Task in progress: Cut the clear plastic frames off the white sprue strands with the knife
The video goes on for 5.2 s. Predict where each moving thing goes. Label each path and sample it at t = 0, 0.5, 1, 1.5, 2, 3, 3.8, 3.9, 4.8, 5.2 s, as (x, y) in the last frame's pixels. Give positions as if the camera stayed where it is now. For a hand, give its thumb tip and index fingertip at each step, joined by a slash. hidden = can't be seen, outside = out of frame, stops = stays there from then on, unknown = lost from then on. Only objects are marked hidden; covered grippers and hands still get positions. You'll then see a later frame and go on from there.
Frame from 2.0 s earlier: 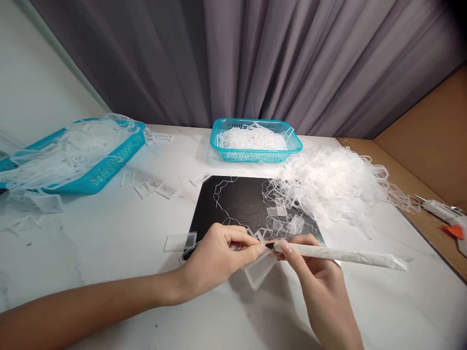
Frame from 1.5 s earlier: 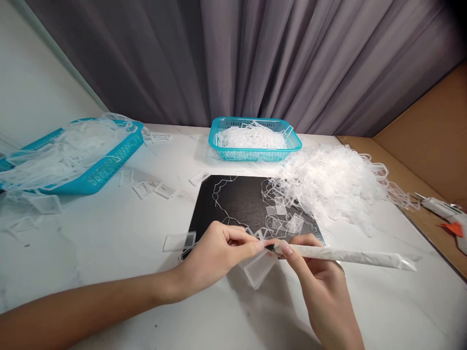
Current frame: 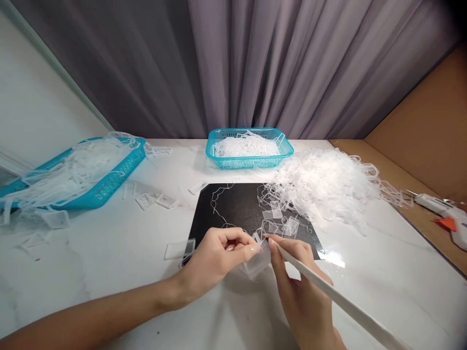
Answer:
craft knife with long white wrapped handle: (330, 292) (329, 294) (344, 292) (365, 292) (329, 300) (337, 304) (365, 279) (381, 271) (356, 262) (376, 290)
bunch of clear plastic frames on strands: (257, 258) (261, 249) (264, 248) (260, 244) (253, 245) (255, 234) (263, 236) (262, 237) (269, 241) (276, 235)
left hand: (259, 247)/(258, 260) (259, 251)/(246, 254) (252, 251)/(247, 256) (262, 217)/(264, 231) (262, 222)/(269, 217) (264, 218)/(262, 194) (251, 209)/(269, 218) (254, 210)/(270, 216) (270, 232)/(286, 227) (267, 233)/(284, 222)
right hand: (275, 250)/(268, 243) (279, 251)/(269, 243) (283, 247)/(273, 239) (292, 254)/(292, 260) (273, 260)/(273, 265) (279, 258)/(269, 246) (298, 245)/(291, 246) (301, 248)/(299, 257) (285, 240)/(279, 252) (303, 240)/(293, 234)

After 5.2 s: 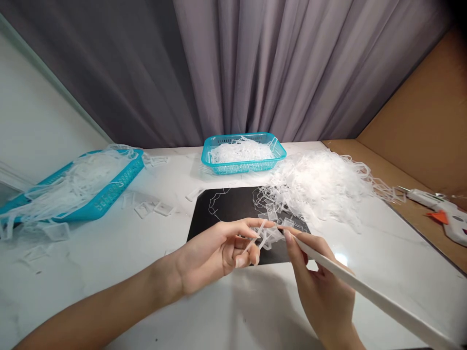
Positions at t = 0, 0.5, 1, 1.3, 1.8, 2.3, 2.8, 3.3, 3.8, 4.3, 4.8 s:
craft knife with long white wrapped handle: (358, 285) (350, 259) (357, 287) (329, 294) (373, 286) (394, 246) (374, 230) (368, 226) (382, 223) (373, 226) (341, 244)
bunch of clear plastic frames on strands: (266, 237) (261, 241) (267, 248) (271, 245) (287, 237) (298, 233) (295, 243) (298, 239) (305, 241) (286, 272) (277, 268)
clear rectangular plastic frame: hidden hidden hidden hidden (240, 268) (227, 277) (195, 254) stops
white sprue strand: hidden hidden hidden (256, 251) (265, 248) (264, 257) (246, 166) hidden hidden hidden hidden
left hand: (257, 235)/(274, 224) (258, 241)/(274, 229) (261, 246)/(277, 230) (262, 245)/(279, 224) (263, 254)/(282, 238) (253, 269)/(272, 266) (253, 168)/(251, 174) (244, 149)/(240, 154) (270, 187)/(278, 179) (287, 250)/(292, 251) (277, 239)/(287, 237)
right hand: (292, 241)/(283, 235) (280, 254)/(283, 277) (279, 249)/(273, 248) (290, 249)/(277, 251) (304, 235)/(298, 229) (324, 222)/(326, 234) (314, 223)/(314, 241) (315, 222)/(321, 242) (322, 222)/(323, 238) (321, 220)/(321, 234) (302, 245)/(301, 259)

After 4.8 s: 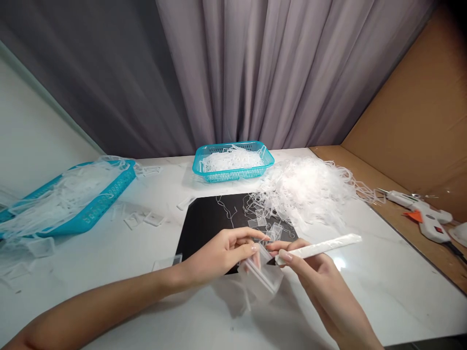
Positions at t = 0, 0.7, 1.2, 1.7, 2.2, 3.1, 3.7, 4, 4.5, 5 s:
craft knife with long white wrapped handle: (318, 248) (312, 244) (317, 246) (322, 253) (313, 253) (295, 295) (319, 269) (312, 253) (309, 252) (302, 252)
bunch of clear plastic frames on strands: (261, 274) (264, 274) (265, 272) (262, 272) (261, 273) (249, 274) (253, 272) (254, 273) (253, 277) (250, 277)
left hand: (261, 245)/(272, 244) (263, 257)/(269, 239) (262, 254)/(267, 237) (262, 254)/(266, 237) (262, 257)/(265, 235) (253, 249)/(252, 256) (254, 254)/(253, 261) (253, 258)/(251, 262) (253, 258)/(250, 261) (254, 257)/(254, 266)
right hand: (283, 251)/(284, 264) (279, 246)/(281, 258) (275, 243)/(276, 257) (272, 246)/(266, 254) (269, 246)/(266, 257) (263, 265)/(253, 266) (266, 255)/(263, 253) (274, 250)/(274, 251) (271, 251)/(271, 255) (262, 255)/(262, 270)

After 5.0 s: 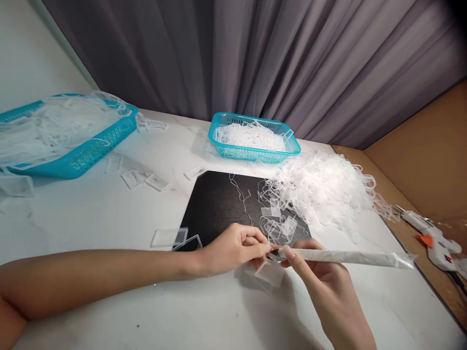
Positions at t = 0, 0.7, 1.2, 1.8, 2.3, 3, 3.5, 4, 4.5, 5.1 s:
craft knife with long white wrapped handle: (341, 257) (373, 281) (395, 274) (371, 259) (336, 244) (378, 280) (344, 255) (343, 250) (343, 250) (350, 254)
bunch of clear plastic frames on strands: (269, 268) (270, 269) (275, 251) (271, 248) (267, 258) (260, 256) (260, 261) stops
left hand: (275, 247)/(271, 257) (268, 249)/(268, 262) (264, 231)/(262, 244) (267, 223)/(270, 232) (273, 232)/(277, 243) (264, 217)/(268, 220) (270, 220)/(276, 224) (272, 222)/(279, 225) (271, 222)/(278, 224) (274, 224)/(284, 225)
right hand: (288, 249)/(281, 263) (299, 249)/(298, 258) (333, 242)/(335, 254) (314, 239)/(311, 246) (306, 233)/(309, 240) (310, 256)/(310, 267) (300, 248)/(291, 251) (299, 243)/(295, 251) (299, 241)/(298, 250) (297, 242)/(292, 254)

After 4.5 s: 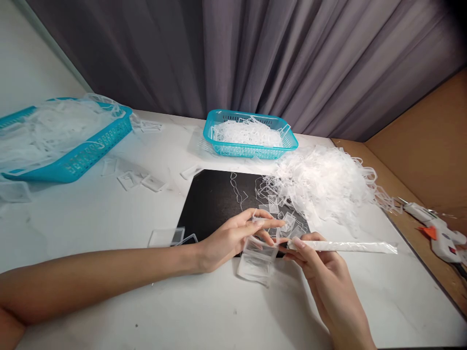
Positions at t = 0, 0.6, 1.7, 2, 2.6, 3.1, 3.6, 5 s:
craft knife with long white wrapped handle: (339, 246) (347, 250) (357, 257) (360, 260) (315, 301) (356, 282) (358, 281) (363, 276)
bunch of clear plastic frames on strands: (258, 259) (259, 258) (265, 251) (265, 250) (262, 254) (271, 253) (268, 246) (267, 247)
left hand: (266, 220)/(274, 221) (269, 222)/(280, 222) (262, 213)/(264, 218) (264, 223)/(257, 220) (265, 242)/(270, 247) (272, 252)/(269, 261) (275, 225)/(247, 249) (267, 200)/(255, 218)
right hand: (295, 238)/(294, 247) (293, 239)/(288, 251) (300, 238)/(294, 244) (296, 238)/(292, 246) (281, 252)/(269, 242) (298, 240)/(294, 239) (298, 239)/(293, 239) (292, 247)/(283, 248)

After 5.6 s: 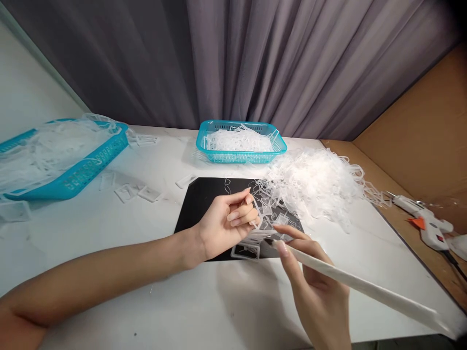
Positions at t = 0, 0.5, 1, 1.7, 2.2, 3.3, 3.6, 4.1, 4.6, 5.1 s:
craft knife with long white wrapped handle: (352, 281) (336, 268) (339, 292) (352, 295) (335, 293) (345, 245) (349, 245) (363, 250) (368, 253) (387, 270)
bunch of clear plastic frames on strands: (252, 241) (259, 243) (265, 247) (272, 249) (278, 250) (283, 255) (281, 255) (282, 254) stops
left hand: (250, 193)/(244, 204) (255, 198)/(254, 207) (256, 202)/(254, 210) (266, 210)/(264, 228) (282, 236)/(282, 238) (281, 240)/(290, 222) (278, 245)/(291, 219) (285, 247)/(295, 216) stops
right hand: (284, 245)/(283, 259) (280, 236)/(275, 238) (284, 243)/(277, 239) (293, 252)/(283, 245) (294, 253)/(285, 248) (302, 240)/(292, 245) (300, 237)/(291, 245) (302, 242)/(293, 250) (305, 242)/(303, 259) (303, 245)/(294, 247)

